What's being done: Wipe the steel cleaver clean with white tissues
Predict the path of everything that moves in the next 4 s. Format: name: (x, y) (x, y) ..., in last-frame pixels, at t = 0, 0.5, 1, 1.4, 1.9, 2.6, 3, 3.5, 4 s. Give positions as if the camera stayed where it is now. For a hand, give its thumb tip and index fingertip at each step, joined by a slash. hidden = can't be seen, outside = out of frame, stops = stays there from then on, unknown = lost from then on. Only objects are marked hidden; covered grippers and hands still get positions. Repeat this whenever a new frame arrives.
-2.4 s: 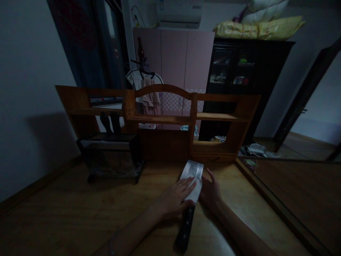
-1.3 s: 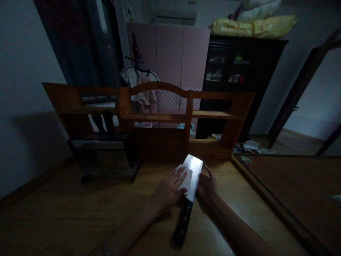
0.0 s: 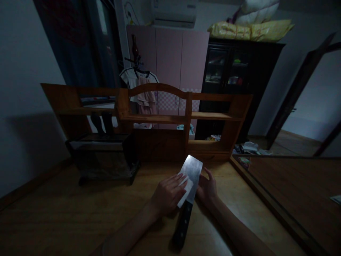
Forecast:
white tissue: (185, 191) (191, 196) (190, 191) (182, 179) (192, 193) (192, 191) (183, 178) (184, 180) (180, 176)
left hand: (185, 192)/(191, 183) (189, 207)/(199, 200) (187, 202)/(196, 194) (183, 188)/(188, 174) (191, 210)/(199, 195) (190, 202)/(196, 186) (183, 189)/(185, 173) (184, 188)/(187, 174) (181, 184)/(181, 171)

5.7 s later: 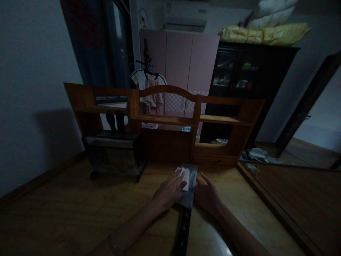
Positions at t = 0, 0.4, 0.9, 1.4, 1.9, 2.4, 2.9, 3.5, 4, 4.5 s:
steel cleaver with black handle: (186, 198) (186, 197) (186, 198) (186, 198) (186, 197) (187, 198) (186, 198) (181, 204) (179, 203) (181, 202)
white tissue: (184, 178) (195, 192) (188, 182) (184, 178) (187, 183) (189, 182) (184, 177) (187, 181) (157, 166) (155, 160)
left hand: (185, 184)/(187, 172) (194, 197)/(200, 184) (188, 188)/(192, 174) (185, 185)/(186, 172) (191, 192)/(195, 179) (191, 189)/(194, 173) (184, 183)/(187, 171) (188, 188)/(191, 176) (156, 167)/(162, 160) (149, 169)/(160, 159)
right hand: (200, 175)/(192, 175) (199, 175)/(191, 177) (199, 175)/(191, 174) (199, 175)/(191, 174) (199, 175)/(191, 173) (199, 175)/(191, 173) (198, 176)/(190, 173) (194, 177)/(184, 178) (194, 179)/(189, 181) (194, 180)/(191, 182)

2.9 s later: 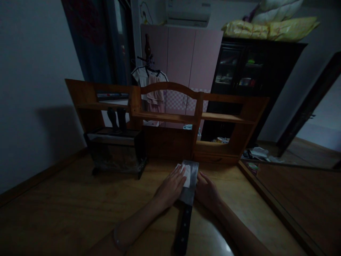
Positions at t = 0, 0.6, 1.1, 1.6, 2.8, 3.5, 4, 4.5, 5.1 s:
steel cleaver with black handle: (187, 196) (182, 202) (180, 200) (182, 199) (183, 200) (183, 197) (182, 201) (184, 200) (184, 198)
white tissue: (185, 175) (188, 178) (158, 164) (156, 157) (193, 176) (190, 174) (194, 176) (183, 169) (183, 171)
left hand: (186, 180)/(188, 169) (189, 185)/(192, 174) (157, 165)/(163, 157) (150, 166)/(161, 156) (195, 183)/(198, 172) (189, 179)/(194, 170) (193, 180)/(198, 172) (187, 176)/(187, 164) (184, 173)/(185, 163)
right hand: (199, 174)/(191, 171) (195, 175)/(185, 176) (195, 177)/(190, 178) (195, 178)/(192, 180) (198, 178)/(192, 174) (197, 176)/(189, 176) (194, 180)/(191, 178) (196, 176)/(189, 176) (197, 177)/(193, 173)

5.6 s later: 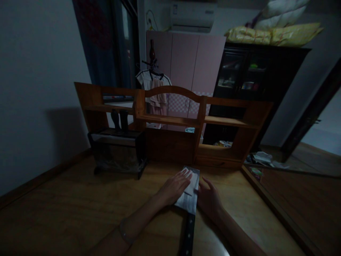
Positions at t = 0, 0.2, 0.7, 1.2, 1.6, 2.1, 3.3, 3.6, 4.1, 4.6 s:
steel cleaver with black handle: (188, 202) (188, 202) (191, 195) stops
white tissue: (189, 181) (188, 178) (188, 178) (193, 185) (197, 192) (190, 178) (189, 178) (199, 192) (191, 182) (189, 179)
left hand: (189, 184)/(194, 176) (188, 181)/(192, 172) (188, 181)/(191, 172) (194, 192)/(198, 181) (197, 197)/(202, 183) (192, 187)/(193, 173) (190, 185)/(192, 173) (197, 199)/(205, 184) (192, 187)/(196, 175) (190, 184)/(193, 172)

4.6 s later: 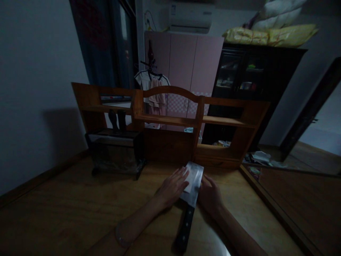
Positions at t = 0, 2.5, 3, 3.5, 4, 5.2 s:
steel cleaver with black handle: (190, 196) (190, 195) (196, 189) (197, 190) (199, 191) hidden
white tissue: (188, 179) (185, 175) (192, 180) (197, 188) (201, 198) (201, 203)
left hand: (188, 184)/(191, 172) (184, 177)/(191, 168) (193, 188)/(197, 174) (198, 198)/(202, 183) (199, 208)/(206, 194) (199, 210)/(207, 196)
right hand: (203, 176)/(197, 173) (204, 177)/(200, 172) (212, 174)/(205, 172) (215, 174)/(207, 173) (215, 176)/(209, 176) unknown

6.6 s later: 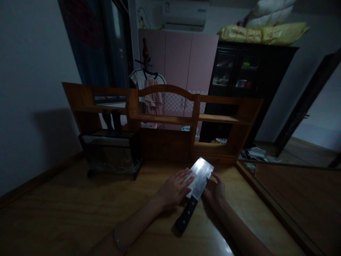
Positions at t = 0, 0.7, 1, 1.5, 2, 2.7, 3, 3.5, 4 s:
steel cleaver with black handle: (195, 188) (195, 188) (195, 188) (194, 187) (192, 186) (183, 195) (180, 200) stops
white tissue: (190, 182) (192, 195) (186, 195) (196, 188) (190, 180) (184, 176) (193, 184) (185, 177) (183, 176)
left hand: (191, 191)/(197, 178) (191, 193)/(201, 199) (188, 188)/(195, 193) (192, 198)/(201, 190) (190, 188)/(196, 176) (186, 185)/(187, 172) (193, 195)/(196, 178) (189, 188)/(189, 173) (186, 185)/(187, 170)
right hand: (210, 174)/(204, 172) (210, 174)/(204, 173) (209, 174)/(205, 174) (209, 174)/(204, 173) (206, 170)/(199, 169) (202, 170)/(187, 177) (198, 173)/(186, 177) (197, 173)/(185, 180) (196, 173)/(184, 183)

